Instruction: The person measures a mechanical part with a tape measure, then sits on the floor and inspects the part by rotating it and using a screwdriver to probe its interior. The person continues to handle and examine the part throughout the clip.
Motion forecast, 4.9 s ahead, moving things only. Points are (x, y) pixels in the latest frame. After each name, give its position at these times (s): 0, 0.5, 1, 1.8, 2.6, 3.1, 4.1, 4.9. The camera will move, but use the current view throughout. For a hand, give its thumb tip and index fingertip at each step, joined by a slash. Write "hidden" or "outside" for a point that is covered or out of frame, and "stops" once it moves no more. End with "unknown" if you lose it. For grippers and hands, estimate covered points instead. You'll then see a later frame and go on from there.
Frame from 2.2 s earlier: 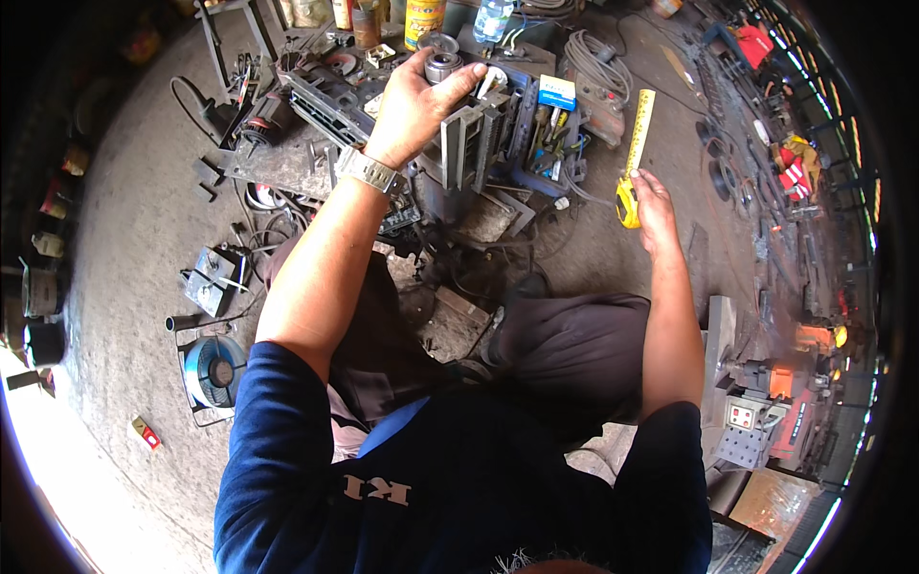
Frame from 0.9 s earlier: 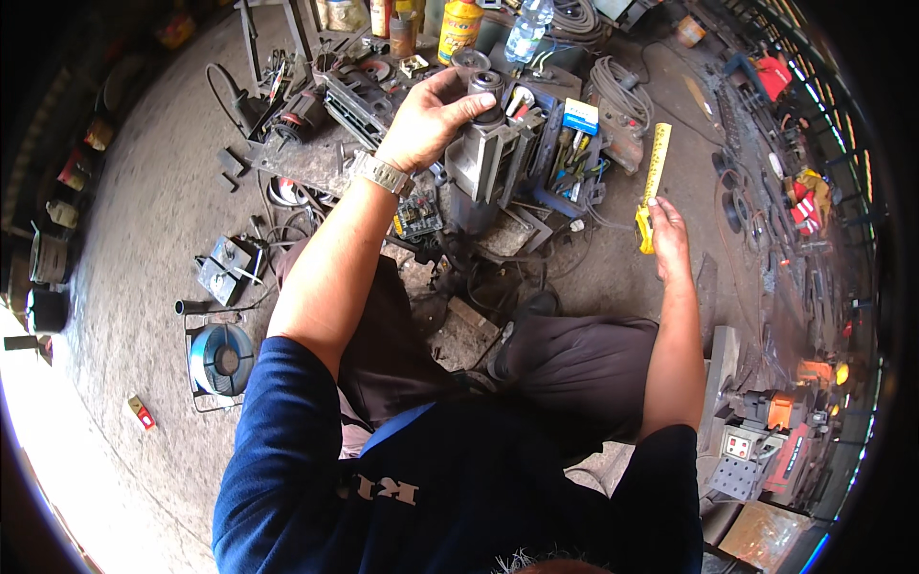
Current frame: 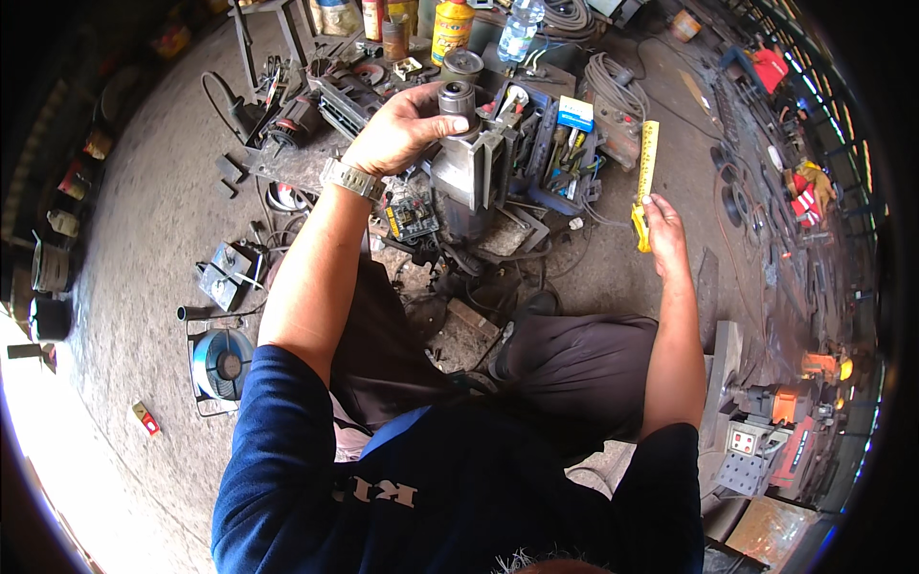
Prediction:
gray metal hammer drill with cylindrical chuck: (462, 161) (488, 169) (469, 161) (508, 185) (547, 194) (531, 207) (498, 236) (504, 233)
yellow tape measure: (642, 224) (636, 223) (576, 146) (510, 136) stops
left hand: (467, 123)/(475, 92) (501, 143)/(497, 106) (472, 130)/(476, 101) (522, 188)/(523, 138) (558, 215)/(565, 159) (529, 239)/(537, 174) (484, 281)/(505, 204) (493, 272)/(510, 202)
right hand: (644, 198)/(639, 195) (638, 195)/(638, 193) (572, 137)/(577, 135) (558, 135)/(550, 109) (569, 194)/(567, 148) (541, 226)/(541, 173) (506, 255)/(504, 211) (506, 254)/(502, 202)

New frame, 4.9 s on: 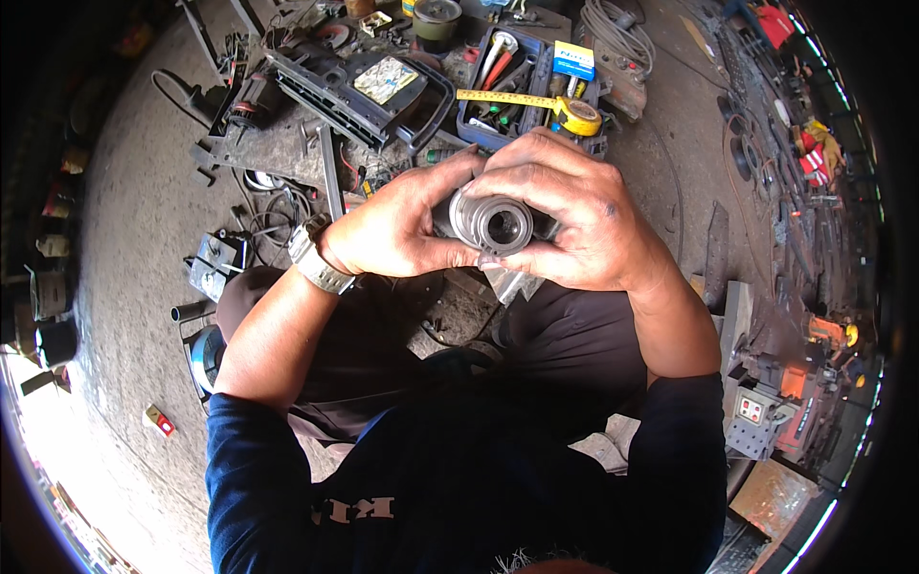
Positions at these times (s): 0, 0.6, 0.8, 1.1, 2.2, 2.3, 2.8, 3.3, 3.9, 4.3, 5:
gray metal hammer drill with cylindrical chuck: (491, 222) (509, 193) (512, 176) (516, 162) (517, 162) (519, 161) (515, 161) (512, 158) stops
left hand: (481, 267)/(499, 180) (507, 229)/(513, 140) (510, 205)/(516, 118) (497, 157)/(511, 130) (497, 166)/(506, 131) (499, 167)/(507, 129) (499, 166)/(506, 126) (500, 160)/(509, 119) (500, 159)/(510, 113) (499, 161)/(507, 107) (505, 157)/(513, 100)
right hand: (494, 252)/(485, 192) (518, 215)/(514, 137) (521, 177)/(530, 109) (547, 141)/(548, 78) (553, 133)/(549, 70) (558, 143)/(549, 79) (550, 136)/(545, 82) (541, 132)/(528, 67) (535, 128)/(518, 65) stops

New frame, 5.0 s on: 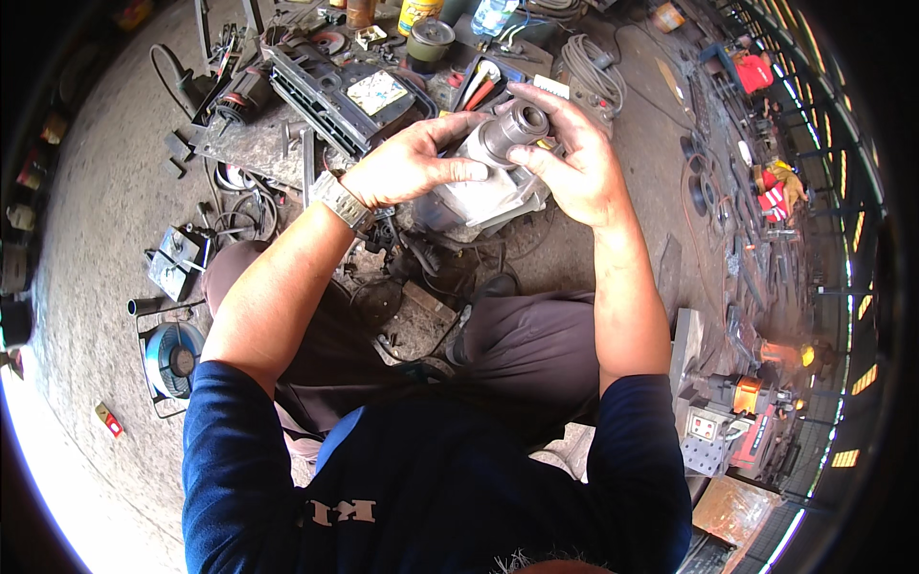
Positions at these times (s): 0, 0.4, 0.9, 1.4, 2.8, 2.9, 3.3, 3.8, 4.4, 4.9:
left hand: (485, 175)/(495, 125) (476, 153)/(492, 116) (475, 170)/(492, 124) (470, 166)/(485, 122) (464, 187)/(477, 137) (459, 198)/(471, 135) (451, 204)/(465, 130) (455, 208)/(454, 133) (443, 213)/(458, 140) (443, 211)/(455, 141)

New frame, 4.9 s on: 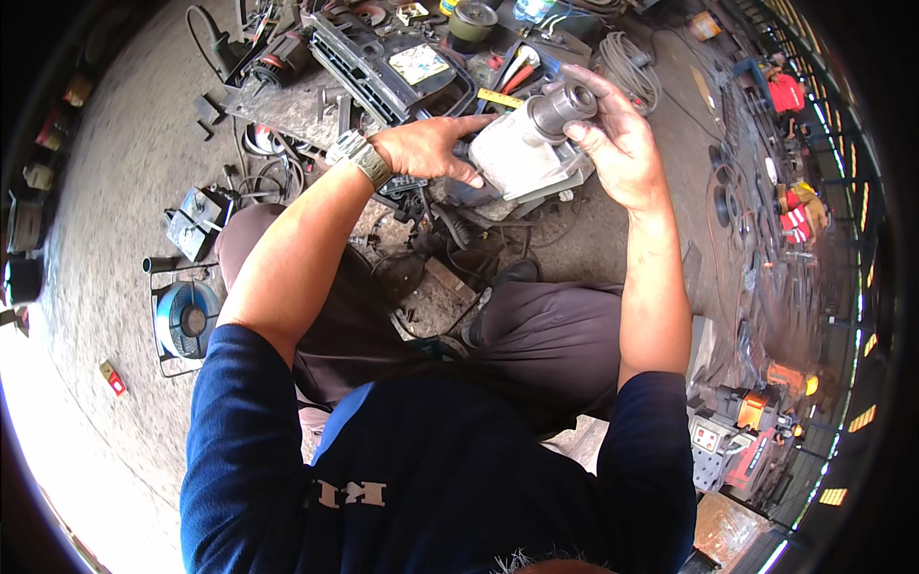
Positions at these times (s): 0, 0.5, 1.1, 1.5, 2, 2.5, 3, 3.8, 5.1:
gray metal hammer drill with cylindrical chuck: (520, 151) (519, 151) (520, 152) (518, 147) (524, 147) (517, 155) (518, 151) (527, 161) (503, 139)
left hand: (478, 185)/(494, 119) (480, 187)/(486, 120) (486, 192)/(488, 126) (503, 188)/(508, 110) (515, 158)/(530, 116) (516, 159)/(534, 121) (513, 156)/(531, 121) (519, 162)/(535, 135) (489, 175)/(513, 128)
right hand: (566, 126)/(561, 72) (566, 127)/(562, 73) (560, 128)/(559, 77) (554, 123)/(553, 73) (555, 125)/(558, 63) (535, 128)/(555, 91) (540, 125)/(551, 87) (526, 125)/(565, 98) (506, 125)/(521, 85)

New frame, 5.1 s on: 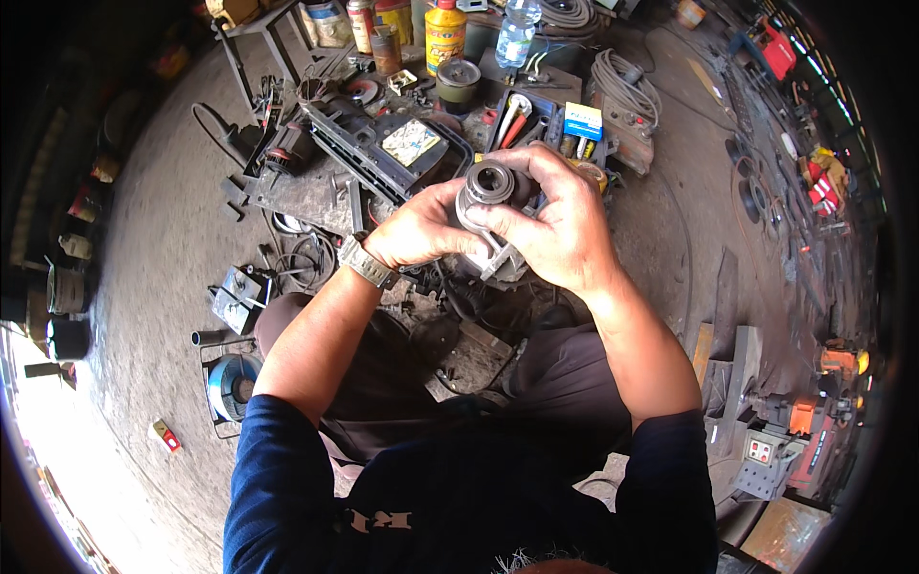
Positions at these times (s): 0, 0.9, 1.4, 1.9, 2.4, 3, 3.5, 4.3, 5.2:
gray metal hammer drill with cylindrical chuck: (488, 218) (479, 253) (482, 276) (481, 283) (445, 313) (408, 335) (382, 295) (375, 288) (382, 285)
left hand: (484, 253)/(504, 198) (477, 296)/(508, 230) (478, 321)/(511, 251) (476, 325)/(512, 262) (460, 334)/(494, 279) (450, 329)/(430, 281) (433, 317)/(401, 252) (425, 303)/(397, 243) (434, 302)/(397, 247)
right hand: (483, 210)/(491, 165) (466, 276)/(475, 214) (464, 305)/(475, 243) (466, 310)/(463, 253) (436, 342)/(420, 289) (407, 369)/(366, 325) (378, 336)/(332, 288) (370, 322)/(324, 278) (376, 320)/(339, 274)

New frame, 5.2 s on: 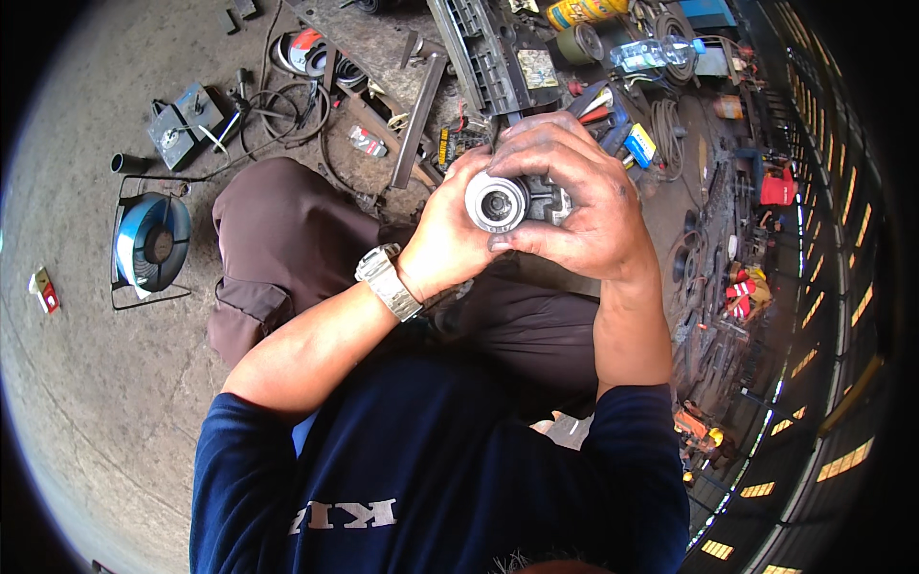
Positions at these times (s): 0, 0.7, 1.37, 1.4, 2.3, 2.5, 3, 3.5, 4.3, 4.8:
gray metal hammer drill with cylindrical chuck: (505, 202) (532, 227) (541, 205) (539, 201) (514, 205) (515, 210) (517, 216) (523, 232) (535, 252) (562, 228)
left hand: (531, 242)/(513, 166) (539, 257)/(531, 184) (555, 249)/(531, 167) (554, 247)/(530, 165) (536, 239)/(520, 167) (533, 241)/(521, 171) (533, 243)/(528, 181) (539, 253)/(535, 189) (540, 273)/(544, 201) (555, 245)/(554, 177)
right hand: (505, 243)/(501, 172) (525, 270)/(533, 201) (542, 257)/(544, 172) (541, 254)/(542, 171) (505, 248)/(501, 172) (508, 249)/(506, 178) (510, 250)/(505, 182) (518, 262)/(512, 200) (527, 284)/(529, 221) (553, 267)/(558, 197)

